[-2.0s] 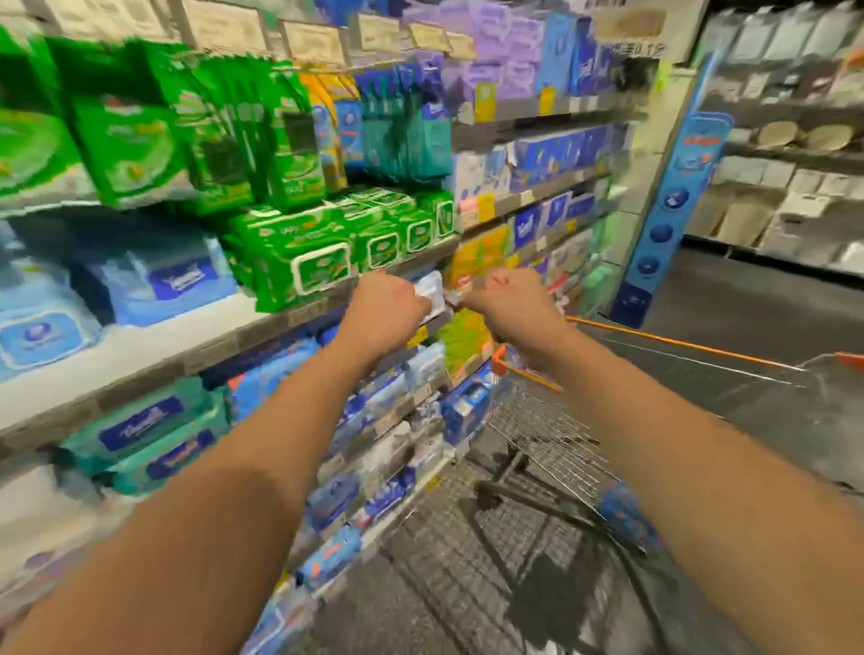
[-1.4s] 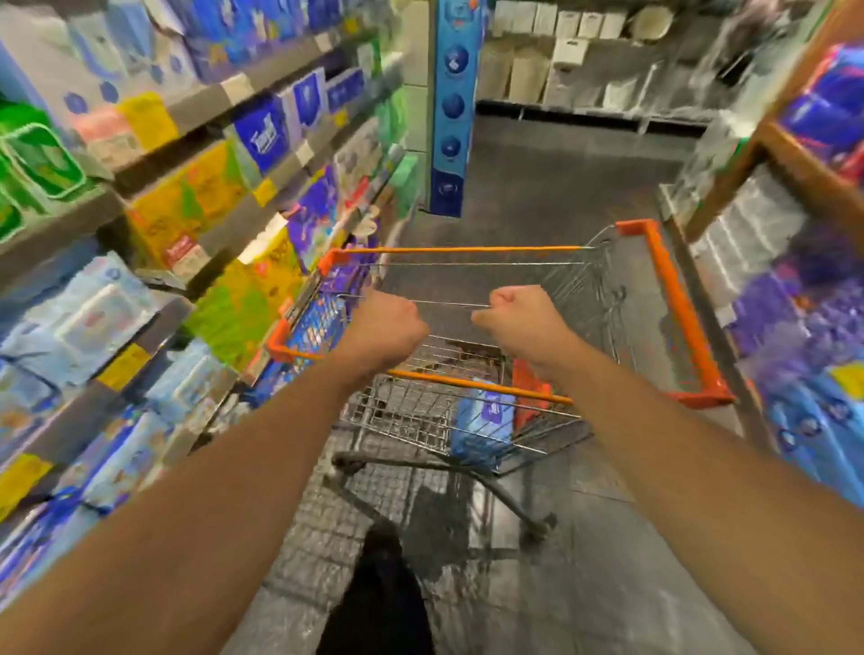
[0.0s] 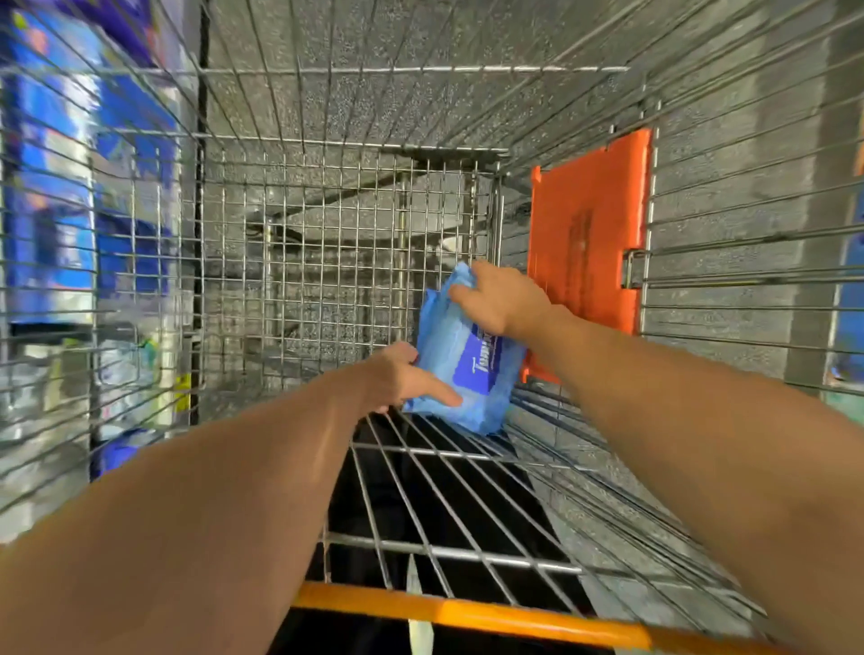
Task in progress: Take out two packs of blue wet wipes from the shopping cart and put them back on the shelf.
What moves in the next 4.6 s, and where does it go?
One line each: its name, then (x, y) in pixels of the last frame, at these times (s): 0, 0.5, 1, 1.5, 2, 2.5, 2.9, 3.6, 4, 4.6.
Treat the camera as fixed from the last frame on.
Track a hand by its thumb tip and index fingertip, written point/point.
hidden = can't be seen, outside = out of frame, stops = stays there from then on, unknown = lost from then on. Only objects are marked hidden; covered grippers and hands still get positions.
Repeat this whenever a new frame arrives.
blue Tempo wet wipes pack: (467, 354) (419, 321) (387, 315) (354, 290) (325, 296) (284, 266) (288, 277) (273, 284) (264, 279) (207, 213)
blue Tempo wet wipes pack: hidden (448, 360) (448, 360) (448, 360) (433, 351) (403, 339) (371, 345) (378, 338) (359, 323) (394, 243)
left hand: (459, 405)/(433, 374) (372, 261)/(384, 297) (368, 277)/(373, 288) (304, 253)/(330, 268) (270, 251)/(296, 267) (220, 224)/(265, 239) (230, 235)/(268, 248) (213, 246)/(254, 258) (196, 245)/(240, 256) (75, 166)/(142, 174)
right hand: (454, 286)/(474, 282) (455, 250)/(459, 264) (420, 244)/(429, 266) (448, 259)/(458, 274) (414, 339)/(450, 311) (401, 361)/(399, 318) (410, 312)/(437, 291) (430, 313)/(415, 335) (413, 283)/(405, 315) (475, 190)/(454, 218)

